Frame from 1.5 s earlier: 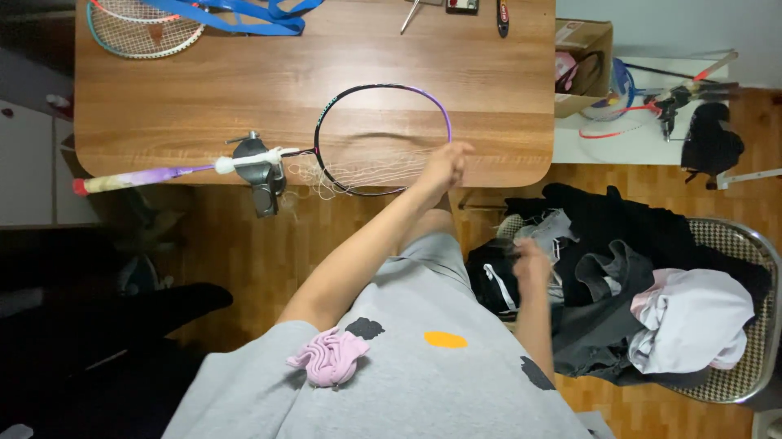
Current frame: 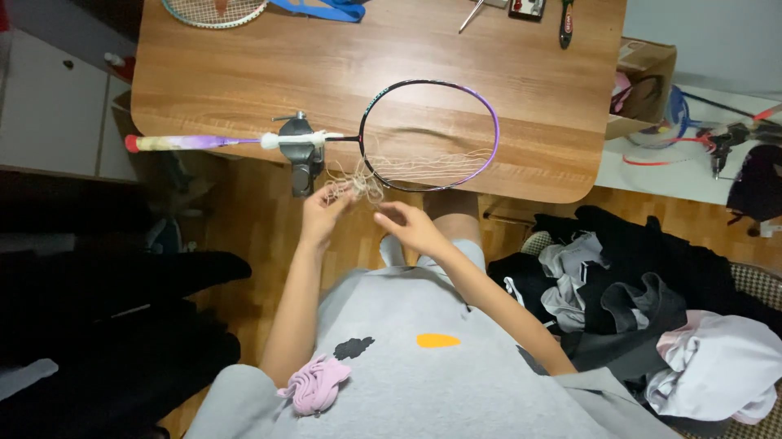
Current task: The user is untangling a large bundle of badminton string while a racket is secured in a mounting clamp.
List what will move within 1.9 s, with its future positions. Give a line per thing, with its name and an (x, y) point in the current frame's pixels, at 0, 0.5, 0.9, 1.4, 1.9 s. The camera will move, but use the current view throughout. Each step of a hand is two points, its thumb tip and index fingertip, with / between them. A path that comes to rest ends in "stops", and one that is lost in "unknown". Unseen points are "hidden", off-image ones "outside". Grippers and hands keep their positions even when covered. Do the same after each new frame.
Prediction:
tangled white badminton string: (354, 187) (368, 209) (408, 201) (398, 221) (399, 216)
left hand: (348, 192)/(349, 183) (366, 211)/(367, 202) (293, 211)/(298, 211) (396, 223)/(399, 210) (343, 208)/(341, 216)
right hand: (378, 220)/(381, 207) (373, 204)/(372, 213) (429, 181)/(429, 196) (407, 217)/(400, 218) (440, 203)/(436, 213)

